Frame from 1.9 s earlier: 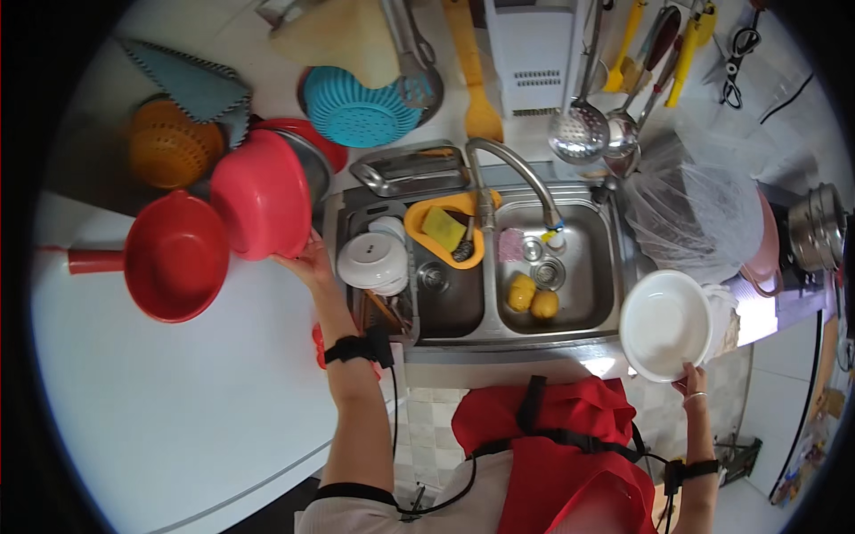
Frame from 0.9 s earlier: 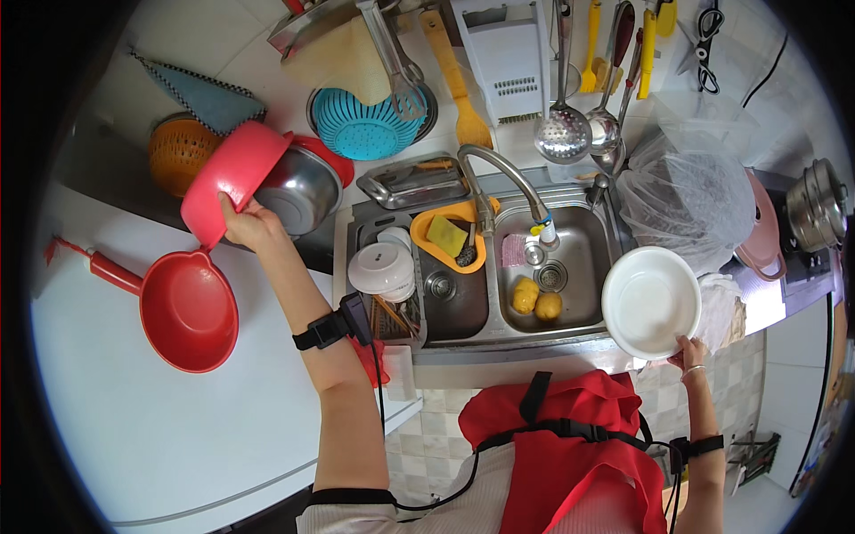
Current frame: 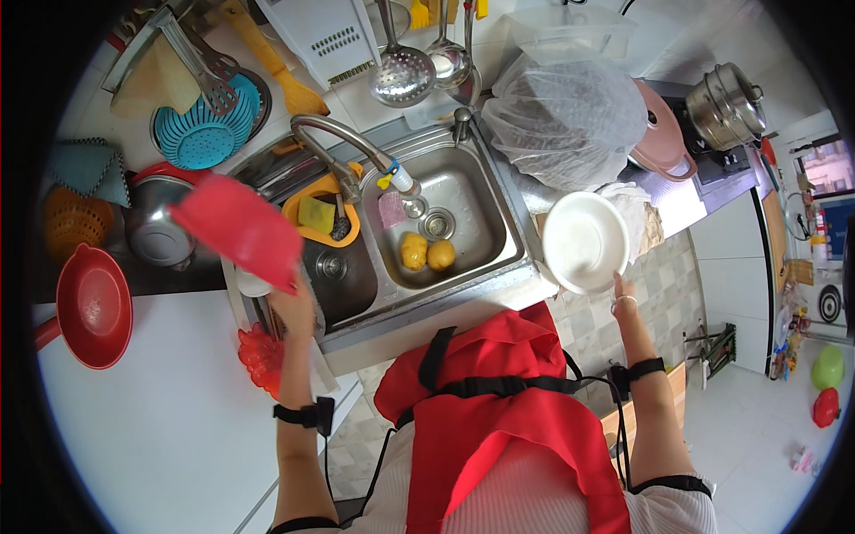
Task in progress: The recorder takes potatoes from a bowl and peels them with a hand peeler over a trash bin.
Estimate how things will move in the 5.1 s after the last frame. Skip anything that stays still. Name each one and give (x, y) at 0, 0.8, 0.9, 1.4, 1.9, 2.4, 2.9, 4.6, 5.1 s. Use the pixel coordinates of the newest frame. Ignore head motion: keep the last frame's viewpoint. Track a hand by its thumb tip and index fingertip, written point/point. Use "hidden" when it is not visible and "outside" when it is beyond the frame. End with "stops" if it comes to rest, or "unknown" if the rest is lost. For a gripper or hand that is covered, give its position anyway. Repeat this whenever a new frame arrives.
pink plastic basin: (238, 231) (439, 271) (449, 265) (504, 291) (498, 299) (487, 292) (460, 287) (461, 293) (469, 284)
large oblong potato: (413, 251) (413, 251) (413, 251) (413, 251) (397, 262) (416, 249) (480, 297) (465, 304) (474, 296)
small round potato: (441, 255) (441, 255) (441, 255) (441, 255) (441, 255) hidden hidden (457, 272) (449, 268)
left hand: (293, 267)/(288, 265) (423, 343)/(438, 333) (427, 338)/(442, 328) (407, 263)/(406, 231) (408, 257)/(385, 244) (420, 264)/(394, 222) (482, 320)/(478, 272) (446, 295)/(454, 249) (425, 278)/(415, 243)
right hand: (615, 272)/(622, 277) (496, 268)/(505, 268) (501, 272)/(521, 264) (541, 337)/(551, 311) (539, 341)/(547, 319) (535, 329)/(532, 318) (509, 332)/(506, 319) (506, 326)/(504, 317) (507, 312)/(506, 305)

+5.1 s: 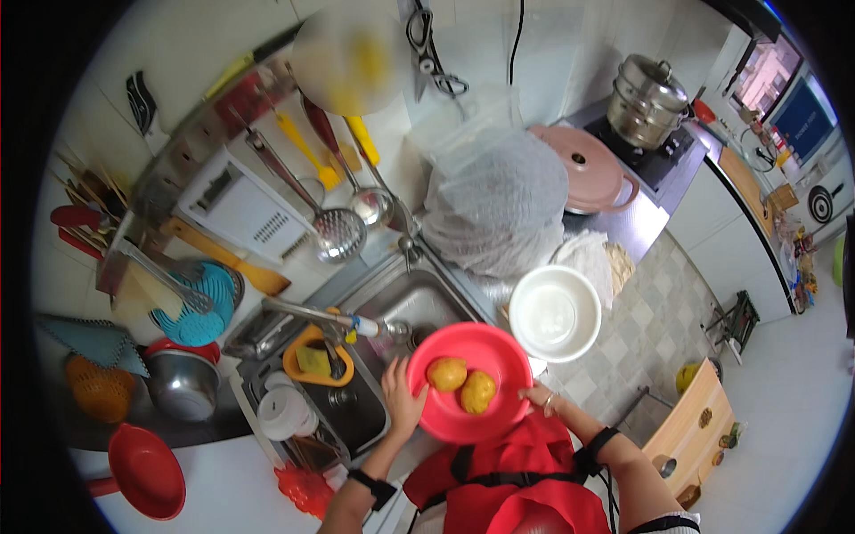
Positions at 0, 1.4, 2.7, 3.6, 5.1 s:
pink plastic basin: (469, 382) (435, 381) (552, 402) (595, 467) (575, 424)
large oblong potato: (477, 391) (456, 383) (558, 415) (593, 477) (576, 428)
small round potato: (446, 374) (431, 371) (562, 410) (613, 467) (583, 405)
yellow hand peeler: (362, 138) (344, 155) outside outside (584, 474)
dark green folding stool: hidden outside outside outside (600, 455)
left hand: (427, 389)/(408, 363) (406, 400)/(401, 382) (509, 435)/(512, 423) (583, 483)/(582, 476) (547, 433)/(550, 423)
right hand: (514, 393)/(512, 386) (364, 207)/(374, 199) outside outside (587, 468)/(590, 471)

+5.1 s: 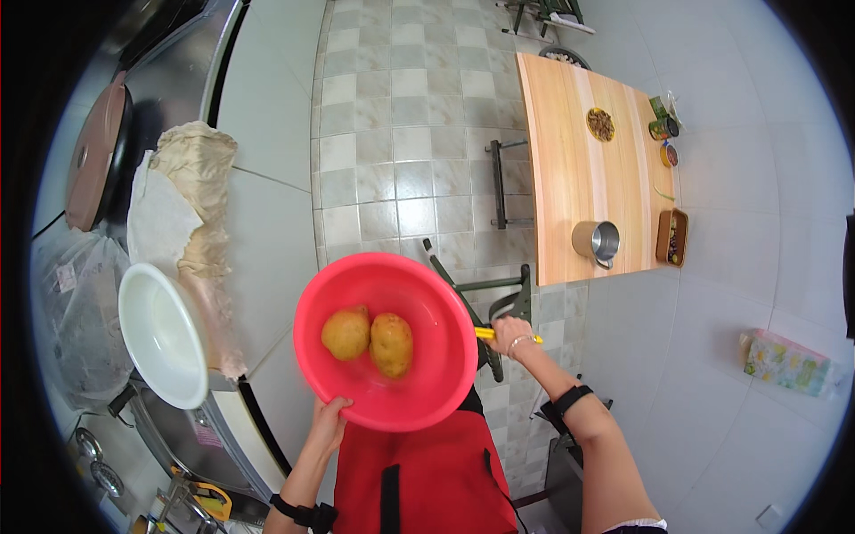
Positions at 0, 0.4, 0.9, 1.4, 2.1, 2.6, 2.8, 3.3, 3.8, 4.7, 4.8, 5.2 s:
pink plastic basin: (385, 340) (337, 234) (329, 112) (359, 25) (391, 29) (404, 30) (410, 32) (413, 30) (412, 37) (425, 37) (419, 38) (425, 34)
large oblong potato: (390, 344) (343, 241) (333, 125) (360, 35) (386, 37) (401, 38) (408, 39) (408, 36) (407, 44) (427, 43) (422, 46) (426, 39)
small round potato: (346, 334) (301, 234) (301, 106) (346, 12) (377, 13) (391, 16) (396, 17) (400, 15) (398, 22) (410, 28) (405, 31) (411, 24)
yellow hand peeler: (497, 334) (446, 228) (425, 134) (395, 117) hidden hidden hidden (325, 168) (364, 156) (529, 90) (530, 91) (511, 87)
dark green folding stool: (489, 304) (460, 187) (460, 110) (445, 97) (416, 140) (409, 127) (414, 130) (391, 168) (405, 155) hidden hidden hidden
yellow trash bin with gray rim: (562, 61) (562, 61) (562, 61) (562, 61) (562, 61) (562, 61) (562, 61) (562, 61) (562, 61) (559, 71) (557, 71) (545, 71)
left hand: (349, 402)/(345, 381) (317, 307)/(311, 289) (304, 165)/(301, 159) (335, 49)/(334, 54) (359, 33)/(356, 38) (373, 37)/(372, 40) (376, 38)/(373, 41) (381, 34)/(378, 39) (382, 40)/(377, 45) (385, 52)/(384, 49) (380, 54)/(378, 51) (378, 48)/(378, 47)
right hand: (484, 340)/(497, 333) (437, 229)/(445, 225) (418, 136)/(419, 137) (389, 115)/(391, 119) (354, 134)/(353, 138) (382, 112)/(381, 115) (374, 115)/(372, 118) (341, 172)/(339, 181) (357, 149)/(363, 151) (538, 83)/(533, 84) (543, 85)/(539, 84) (522, 78)/(515, 82)

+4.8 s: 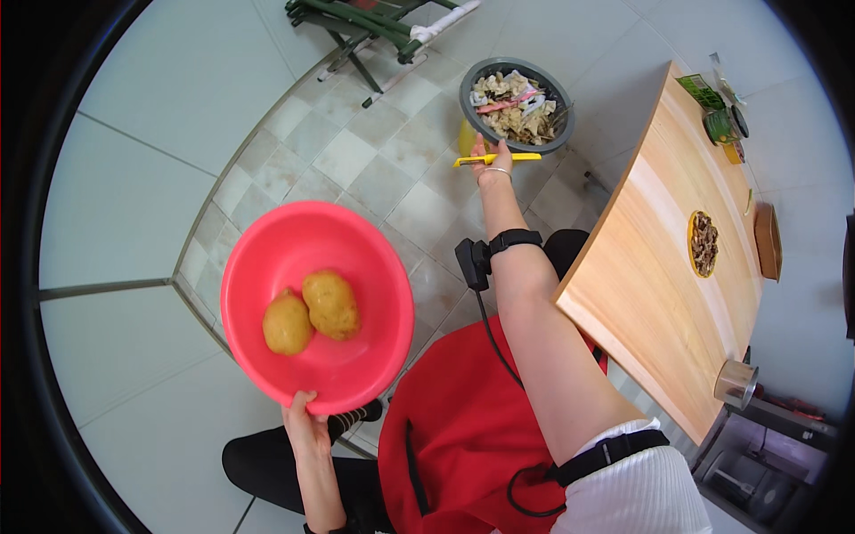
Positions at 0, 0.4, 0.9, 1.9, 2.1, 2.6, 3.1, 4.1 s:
pink plastic basin: (317, 307) (318, 304) (448, 276) (650, 259) (696, 271) stops
large oblong potato: (331, 304) (327, 304) (450, 284) (644, 270) (692, 287) (691, 283) (681, 263) (760, 386)
small round potato: (287, 323) (283, 319) (363, 283) (645, 250) (692, 251) (679, 256) stops
yellow hand peeler: (494, 159) (471, 181) (544, 200) (716, 270) (750, 289) (736, 268) (691, 250) (797, 381)
yellow trash bin with gray rim: (516, 108) (503, 126) (464, 223) (515, 310) (515, 310) (415, 220) (419, 229) (392, 302)
left hand: (310, 391)/(297, 372) (302, 397)/(296, 385) (327, 375)/(317, 339) (589, 300)/(585, 279) (615, 241)/(600, 250) (393, 268)/(391, 277) (409, 286)/(407, 287) (397, 353)/(396, 343)
right hand: (504, 137)/(494, 138) (474, 156)/(465, 165) (382, 268)/(376, 271) (708, 247)/(701, 236) (754, 267)/(753, 252) (728, 280)/(737, 247) (672, 289)/(693, 217) (740, 434)/(790, 302)

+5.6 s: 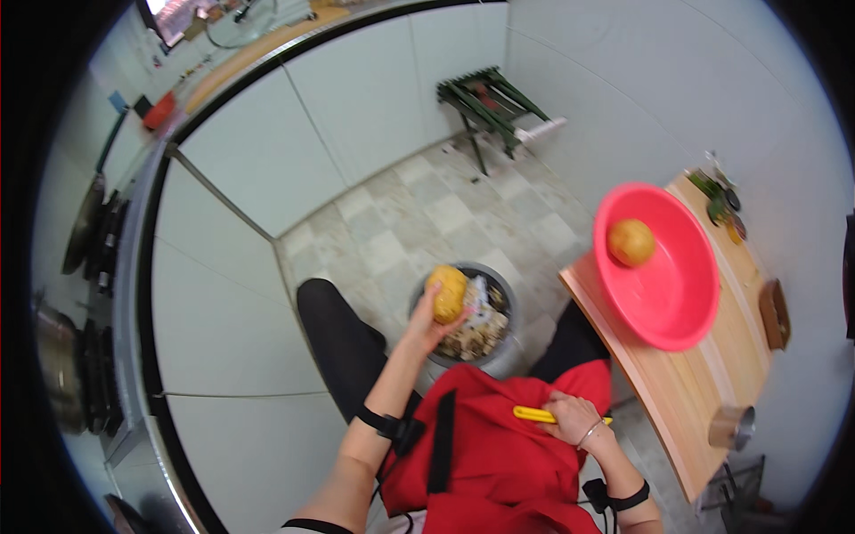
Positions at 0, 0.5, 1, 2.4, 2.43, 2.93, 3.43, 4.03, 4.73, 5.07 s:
large oblong potato: (446, 294) (432, 316) (442, 323) (439, 331) (441, 333) (445, 332) (454, 340) (460, 345) (460, 340) (459, 326)
yellow hand peeler: (548, 417) (510, 322) (488, 317) (448, 314) (452, 313) (476, 305) (462, 327) (474, 307) (481, 287) (473, 296)
left hand: (438, 282)/(453, 286) (417, 305)/(432, 309) (424, 309)/(436, 312) (424, 314)/(439, 323) (426, 316)/(441, 324) (432, 320)/(446, 326) (459, 338)/(455, 330) (464, 349)/(455, 334) (461, 342)/(452, 327) (469, 332)/(456, 316)
right hand: (540, 423)/(545, 412) (491, 325)/(500, 313) (486, 338)/(489, 327) (455, 320)/(456, 310) (460, 318)/(462, 309) (480, 312)/(484, 303) (474, 335)/(471, 324) (480, 314)/(480, 306) (476, 305)/(481, 298) (481, 306)/(484, 296)

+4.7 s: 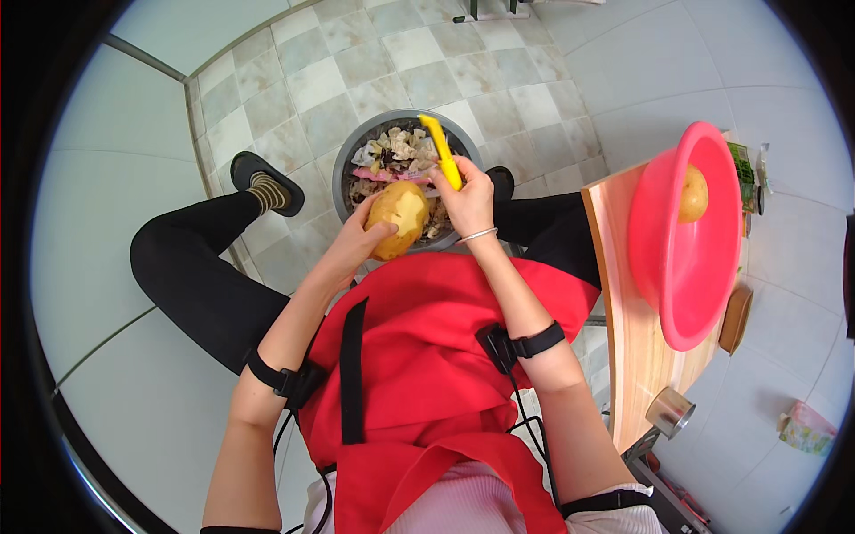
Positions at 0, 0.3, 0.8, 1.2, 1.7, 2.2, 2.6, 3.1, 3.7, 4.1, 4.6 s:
large oblong potato: (397, 219) (399, 200) (400, 191) (403, 198) (390, 195) (387, 198) (399, 201) (389, 176) (378, 181) (377, 186) (387, 189)
yellow hand peeler: (442, 151) (430, 164) (409, 188) (439, 186) (434, 166) (413, 177) (440, 188) (413, 206) (393, 199) (405, 183) (428, 158)
left hand: (399, 226)/(389, 196) (414, 216)/(398, 184) (415, 212)/(392, 176) (410, 225)/(385, 176) (397, 205)/(385, 176) (403, 209)/(388, 180) (402, 205)/(395, 183) (361, 158)/(396, 162) (351, 166)/(383, 167) (355, 170)/(380, 170) (362, 168)/(389, 169)
right hand: (430, 174)/(437, 165) (439, 181)/(445, 167) (428, 206)/(430, 193) (437, 185)/(443, 182) (444, 181)/(450, 179) (421, 189)/(429, 189) (433, 184)/(443, 184) (422, 213)/(435, 214) (404, 211)/(419, 211) (410, 191)/(425, 193) (417, 175)/(430, 177)

